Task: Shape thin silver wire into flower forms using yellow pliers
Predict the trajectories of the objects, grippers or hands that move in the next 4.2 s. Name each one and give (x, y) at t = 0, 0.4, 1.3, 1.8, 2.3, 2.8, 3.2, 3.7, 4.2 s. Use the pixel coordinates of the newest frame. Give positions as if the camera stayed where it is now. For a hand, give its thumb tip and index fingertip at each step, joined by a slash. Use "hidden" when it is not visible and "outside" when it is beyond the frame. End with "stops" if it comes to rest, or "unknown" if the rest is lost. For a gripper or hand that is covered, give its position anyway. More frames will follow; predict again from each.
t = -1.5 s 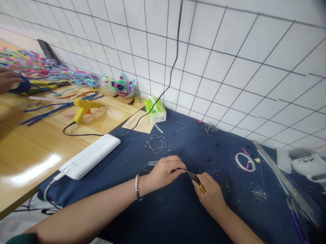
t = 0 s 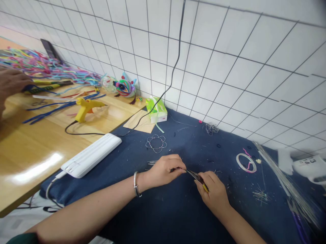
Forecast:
yellow-handled pliers: (201, 180) (201, 186) (204, 180) (204, 179) (207, 177) (211, 177) (211, 173) (211, 172) (206, 174)
silver wire loop with pink beads: (181, 174) (181, 182) (186, 181) (186, 181) (186, 180) (185, 182) (187, 183) (188, 182) (185, 183)
left hand: (185, 170)/(187, 171) (187, 178)/(190, 180) (188, 177)/(187, 178) (188, 177)/(187, 179) (188, 173)/(187, 176) (186, 172)/(187, 172) (186, 187)/(194, 177) (186, 187)/(191, 180) (190, 185)/(186, 177)
right hand: (199, 182)/(198, 177) (195, 185)/(194, 181) (198, 181)/(195, 181) (197, 181)/(195, 182) (199, 180)/(197, 177) (202, 178)/(200, 177) (204, 175)/(202, 174) (205, 174)/(202, 174) (200, 177)/(198, 176)

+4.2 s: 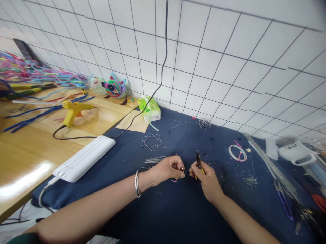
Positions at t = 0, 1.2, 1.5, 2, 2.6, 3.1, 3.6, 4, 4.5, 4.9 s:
yellow-handled pliers: (199, 164) (198, 162) (196, 160) (192, 160) (194, 158) (196, 161) stops
silver wire loop with pink beads: (180, 174) (179, 178) (178, 178) (172, 177) (168, 157) (171, 161) (174, 165) (175, 171) (177, 175) (178, 179)
left hand: (185, 176)/(182, 169) (179, 171)/(182, 168) (181, 176)/(181, 168) (181, 165)/(182, 166) (170, 148)/(170, 152) (172, 150)/(173, 154) (175, 154)/(174, 158) (179, 159)/(176, 163) (182, 161)/(181, 166) (185, 166)/(183, 171)
right hand: (194, 167)/(192, 168) (193, 163)/(192, 163) (191, 163)/(190, 163) (188, 161)/(186, 162) (190, 160)/(192, 156) (176, 174)/(176, 168) (180, 175)/(174, 174) (192, 164)/(188, 163) (187, 166)/(185, 171) (194, 163)/(192, 159)

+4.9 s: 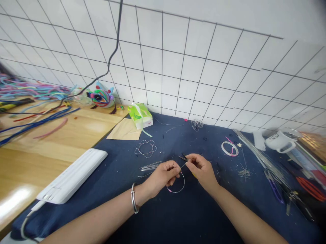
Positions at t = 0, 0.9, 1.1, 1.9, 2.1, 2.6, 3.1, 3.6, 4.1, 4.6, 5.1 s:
yellow-handled pliers: (193, 161) (193, 161) (193, 161) (193, 161) (193, 161) (193, 161) (193, 161) (193, 161) (190, 159) (188, 172) (187, 169)
silver wire loop with pink beads: (176, 182) (170, 174) (169, 174) (171, 176) (171, 176) (172, 176) (172, 177) (171, 180) (166, 170) (163, 170) (162, 167)
left hand: (181, 168)/(180, 173) (176, 160)/(177, 164) (175, 159)/(176, 164) (178, 165)/(177, 167) (178, 165)/(177, 167) (178, 164)/(178, 166) (177, 164)/(177, 165) (179, 166)/(180, 170) (170, 155)/(171, 159) (169, 154)/(170, 157) (167, 152)/(168, 156)
right hand: (189, 163)/(187, 160) (187, 167)/(185, 169) (186, 166)/(184, 168) (191, 165)/(187, 162) (191, 165)/(186, 163) (190, 163)/(185, 163) (186, 164)/(183, 164) (186, 167)/(184, 167) (192, 164)/(192, 163) (189, 161)/(185, 164) (187, 170)/(185, 169)

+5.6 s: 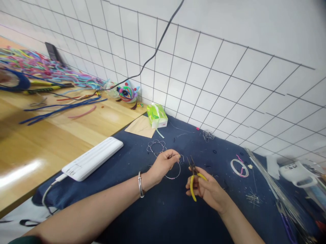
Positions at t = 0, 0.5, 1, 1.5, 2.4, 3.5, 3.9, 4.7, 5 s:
yellow-handled pliers: (195, 178) (198, 176) (199, 175) (199, 178) (204, 173) (200, 178) stops
left hand: (180, 155)/(179, 159) (178, 154)/(179, 157) (180, 160)/(183, 162) (181, 162)/(184, 164) (179, 158)/(182, 160) (181, 164)/(184, 167) (181, 166)/(184, 169) (183, 162)/(181, 166) (183, 163)/(182, 166)
right hand: (199, 178)/(192, 168) (195, 180)/(193, 169) (197, 179)/(197, 172) (197, 180)/(197, 174) (200, 176)/(198, 174) (197, 180)/(200, 178) stops

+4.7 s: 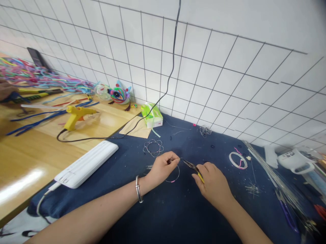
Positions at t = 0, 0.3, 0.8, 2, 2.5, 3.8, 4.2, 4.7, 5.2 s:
yellow-handled pliers: (198, 173) (198, 173) (197, 173) (195, 175) (196, 177) (195, 176) (195, 176) (189, 182) (197, 172)
silver wire loop with pink beads: (172, 172) (172, 173) (172, 173) (176, 174) (175, 174) (176, 172) (173, 172) (172, 167) (171, 164)
left hand: (178, 160)/(178, 163) (179, 160)/(178, 164) (179, 161)/(179, 164) (180, 161)/(180, 164) (181, 161)/(180, 164) (182, 161)/(181, 161) (179, 158)/(179, 161) (176, 153)/(175, 158) (175, 152)/(177, 153)
right hand: (196, 174)/(198, 171) (196, 175)/(198, 172) (196, 175)/(199, 173) (197, 169)/(191, 177) (199, 169)/(190, 176) (197, 170)/(190, 174) (197, 170)/(189, 173) (190, 175)/(183, 179) (195, 175)/(196, 168)

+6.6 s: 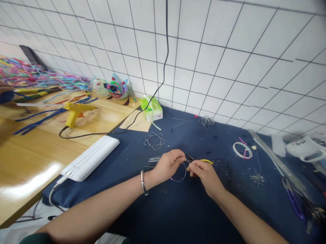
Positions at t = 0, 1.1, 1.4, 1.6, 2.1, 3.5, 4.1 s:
right hand: (191, 164)/(188, 171) (183, 178)/(188, 159) (183, 179)/(187, 160) (184, 178)/(186, 161) (193, 165)/(192, 159) (190, 166)/(187, 164) (191, 166)/(188, 161)

